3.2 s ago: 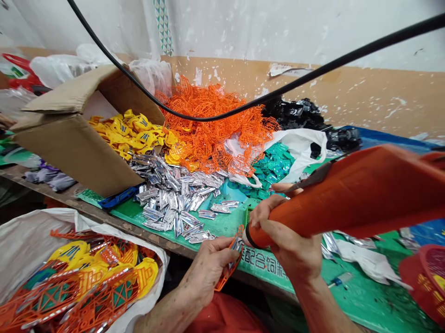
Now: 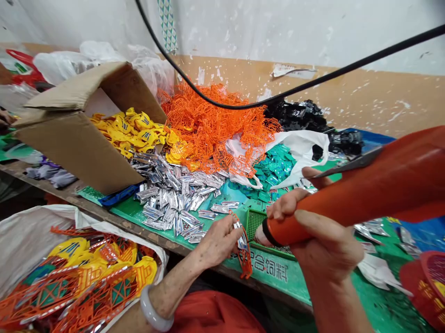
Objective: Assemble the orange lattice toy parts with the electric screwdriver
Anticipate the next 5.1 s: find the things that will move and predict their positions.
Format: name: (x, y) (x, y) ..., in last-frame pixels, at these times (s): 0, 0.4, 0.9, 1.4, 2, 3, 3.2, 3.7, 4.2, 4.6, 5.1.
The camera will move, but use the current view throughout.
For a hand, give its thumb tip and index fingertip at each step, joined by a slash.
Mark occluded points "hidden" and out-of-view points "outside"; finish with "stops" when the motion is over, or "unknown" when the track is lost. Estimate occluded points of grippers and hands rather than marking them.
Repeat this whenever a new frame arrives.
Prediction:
orange electric screwdriver: (362, 194) (352, 194) (347, 196) (343, 198) (329, 206) (425, 143) stops
orange lattice toy frame: (244, 252) (244, 251) (244, 252) (242, 250) (241, 249) (232, 237) (231, 236) (229, 239) (228, 241) (220, 250) (220, 252)
left hand: (244, 230)/(243, 235) (245, 228)/(242, 238) (244, 228)/(242, 237) (239, 229)/(237, 238) (239, 227)/(237, 237) (229, 221)/(221, 229) (230, 223)/(226, 229) (207, 222)/(205, 220) (212, 223)/(206, 209) (207, 227)/(205, 211) (212, 226)/(207, 210)
right hand: (293, 208)/(307, 180) (281, 210)/(288, 184) (274, 212)/(283, 186) (264, 216)/(269, 215) (257, 221)/(262, 205) (271, 226)/(335, 192) (242, 244)/(230, 234) (238, 236)/(234, 230) (235, 241)/(231, 239) (232, 241)/(227, 248) (234, 243)/(228, 251)

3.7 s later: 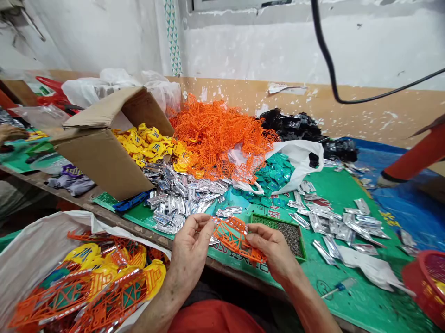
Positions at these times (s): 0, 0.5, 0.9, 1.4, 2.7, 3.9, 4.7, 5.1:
orange lattice toy frame: (235, 238) (234, 240) (227, 249) (226, 250) (208, 245) (206, 224) (202, 221) (200, 220)
left hand: (215, 221)/(212, 221) (219, 224)/(213, 212) (214, 228)/(211, 214) (219, 227)/(213, 213) (187, 230)/(203, 239) (198, 231)/(207, 227) (198, 225)/(205, 220) (193, 221)/(201, 220)
right hand: (243, 235)/(239, 232) (240, 240)/(236, 240) (238, 240)/(233, 248) (240, 241)/(234, 250) (222, 246)/(226, 250) (224, 179)/(228, 175) (226, 178)/(229, 176) (225, 177)/(227, 179)

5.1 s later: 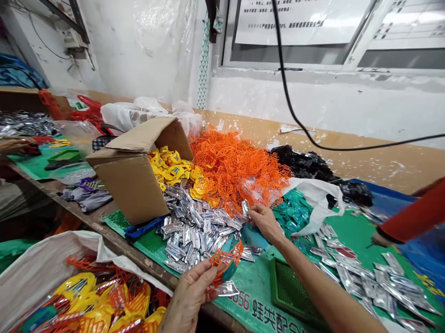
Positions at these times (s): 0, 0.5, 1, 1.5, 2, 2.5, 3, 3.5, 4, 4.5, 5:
orange lattice toy frame: (225, 263) (227, 267) (237, 281) (253, 285) (256, 287) (263, 299) (261, 289) (273, 290) (277, 301) (296, 320) (299, 328)
silver chrome toy piece: (245, 209) (247, 240) (244, 256) (251, 284) (255, 294) (265, 312) (263, 308) (278, 316) (283, 316) outside hidden
left hand: (220, 264)/(224, 261) (228, 263)/(231, 260) (239, 275)/(242, 271) (247, 284)/(256, 283) (251, 295)/(259, 283) (258, 318)/(269, 316) (257, 317)/(272, 314) (265, 318)/(280, 327) (268, 321)/(280, 324) outside outside
right hand: (244, 210)/(245, 212) (251, 242)/(255, 245) (258, 268)/(249, 269) (275, 303)/(258, 295) (262, 301)/(259, 298) (279, 328)/(279, 320) (279, 314)/(276, 313) (294, 321)/(291, 321) (300, 328)/(298, 332) outside outside

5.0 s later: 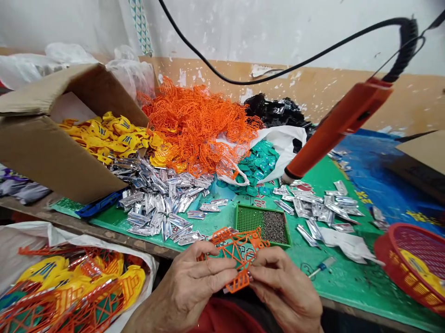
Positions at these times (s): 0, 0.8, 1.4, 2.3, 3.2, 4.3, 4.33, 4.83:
orange lattice toy frame: (238, 254) (235, 255) (238, 261) (230, 254) (226, 252) (221, 254) (221, 254) (218, 267)
left hand: (216, 280)/(241, 276) (217, 275)/(242, 276) (217, 286)/(234, 278) (211, 277)/(225, 278) (209, 274)/(221, 273) (216, 272)/(219, 282) (217, 271)/(219, 281) (226, 278)/(230, 292)
right hand: (253, 279)/(246, 275) (250, 277)/(240, 270) (255, 285)/(246, 277) (248, 275)/(239, 266) (245, 274)/(234, 267) (235, 277)/(228, 275) (235, 276)/(227, 275) (223, 268)/(222, 257)

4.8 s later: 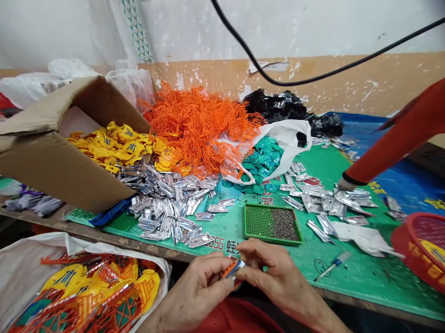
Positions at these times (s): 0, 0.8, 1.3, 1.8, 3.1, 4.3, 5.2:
orange electric screwdriver: (396, 139) (396, 139) (392, 119) (298, 146) (285, 158) (294, 162) (295, 167)
orange lattice toy frame: (230, 268) (233, 266) (225, 260) (229, 251) stops
silver chrome toy piece: (236, 269) (232, 257) (227, 245) (230, 238) (231, 236) (232, 238) (232, 239)
left hand: (239, 278)/(244, 292) (232, 262)/(240, 265) (232, 250)/(237, 254) (235, 242)/(243, 247) (235, 240)/(242, 245) (236, 245)/(244, 246) (240, 245)/(247, 244)
right hand: (235, 269)/(233, 258) (261, 242)/(260, 227) (360, 126)/(370, 125) (264, 170)/(269, 164) (256, 179)/(260, 177) (259, 195)/(268, 155) (250, 207)/(259, 169)

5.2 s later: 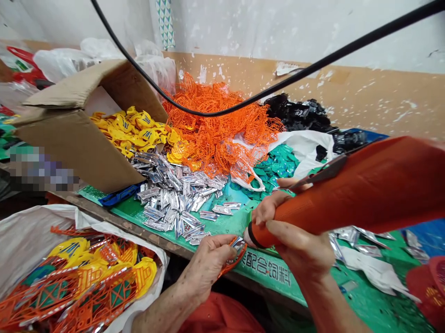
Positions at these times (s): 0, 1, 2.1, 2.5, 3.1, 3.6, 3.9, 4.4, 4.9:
orange electric screwdriver: (348, 196) (317, 175) (314, 176) (313, 177) (313, 176) (371, 194) (372, 218) (368, 213) (353, 209)
orange lattice toy frame: (232, 258) (231, 249) (234, 244) (235, 243) (237, 245) (235, 253) (236, 256) stops
silver chrome toy piece: (236, 246) (228, 236) (231, 233) (232, 232) (231, 236) (235, 247) (235, 249) (238, 251) (238, 252)
left hand: (244, 254)/(251, 253) (234, 239)/(228, 249) (238, 236)/(235, 238) (239, 236)/(237, 239) (233, 238)/(229, 243) (235, 240)/(239, 244) (237, 239)/(238, 251) (239, 240)/(238, 250) (242, 237)/(238, 250)
right hand: (267, 220)/(282, 181) (274, 184)/(279, 186) (273, 184)/(277, 189) (271, 186)/(275, 190) (273, 185)/(278, 184) (314, 205)/(331, 183) (290, 240)/(313, 190) (282, 238)/(295, 201) (273, 234)/(283, 190)

